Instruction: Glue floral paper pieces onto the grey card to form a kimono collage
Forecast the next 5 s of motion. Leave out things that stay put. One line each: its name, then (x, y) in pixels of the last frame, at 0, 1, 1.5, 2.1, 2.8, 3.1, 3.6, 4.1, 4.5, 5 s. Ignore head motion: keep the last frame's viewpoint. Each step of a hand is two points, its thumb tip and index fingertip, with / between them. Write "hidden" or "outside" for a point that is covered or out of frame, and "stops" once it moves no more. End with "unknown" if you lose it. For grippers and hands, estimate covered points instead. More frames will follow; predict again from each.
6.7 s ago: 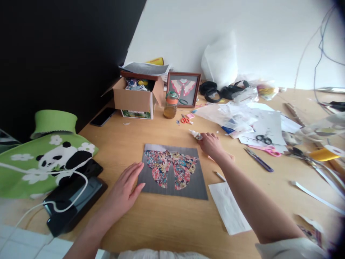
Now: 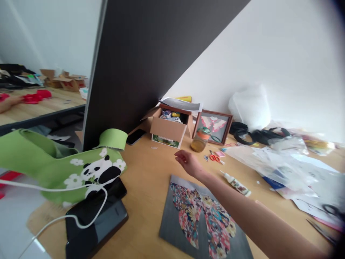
small white paper strip: (154, 148) (158, 146) (256, 202) (253, 212) (203, 188) (202, 188) (204, 192) stops
right hand: (177, 157)/(175, 156) (157, 147)/(158, 148) (252, 203)/(249, 200) (254, 217)/(244, 218) (208, 194)/(205, 195) (207, 195)/(205, 195) (210, 192)/(209, 192) (205, 194)/(208, 195) stops

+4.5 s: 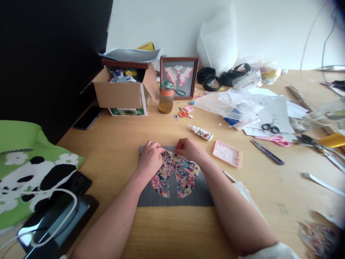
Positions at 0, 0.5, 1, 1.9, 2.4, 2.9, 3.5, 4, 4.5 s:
small white paper strip: (170, 153) (170, 153) (173, 152) (174, 153) (170, 152) (172, 152) (173, 151) (169, 152) (201, 119)
left hand: (157, 152)/(167, 151) (157, 154)/(166, 154) (168, 161)/(174, 158) (168, 161)/(172, 161) (157, 153)/(163, 153) (165, 161)/(172, 157) (165, 158)/(172, 153) (161, 150)/(164, 146) (153, 136)/(154, 124)
right hand: (176, 151)/(178, 151) (175, 152)/(178, 151) (176, 151)/(177, 150) (175, 151)/(178, 150) (175, 152)/(178, 150) (175, 152)/(178, 150) (177, 146)/(180, 150) (174, 150)/(174, 150) (203, 122)/(203, 125)

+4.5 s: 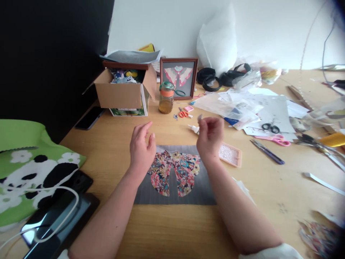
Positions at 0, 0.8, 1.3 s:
small white paper strip: (200, 119) (193, 127) (182, 125)
left hand: (152, 135)/(154, 123) (143, 130)/(139, 121) (138, 128)/(136, 120)
right hand: (201, 121)/(202, 124) (198, 133)/(192, 131) (187, 133)/(182, 130)

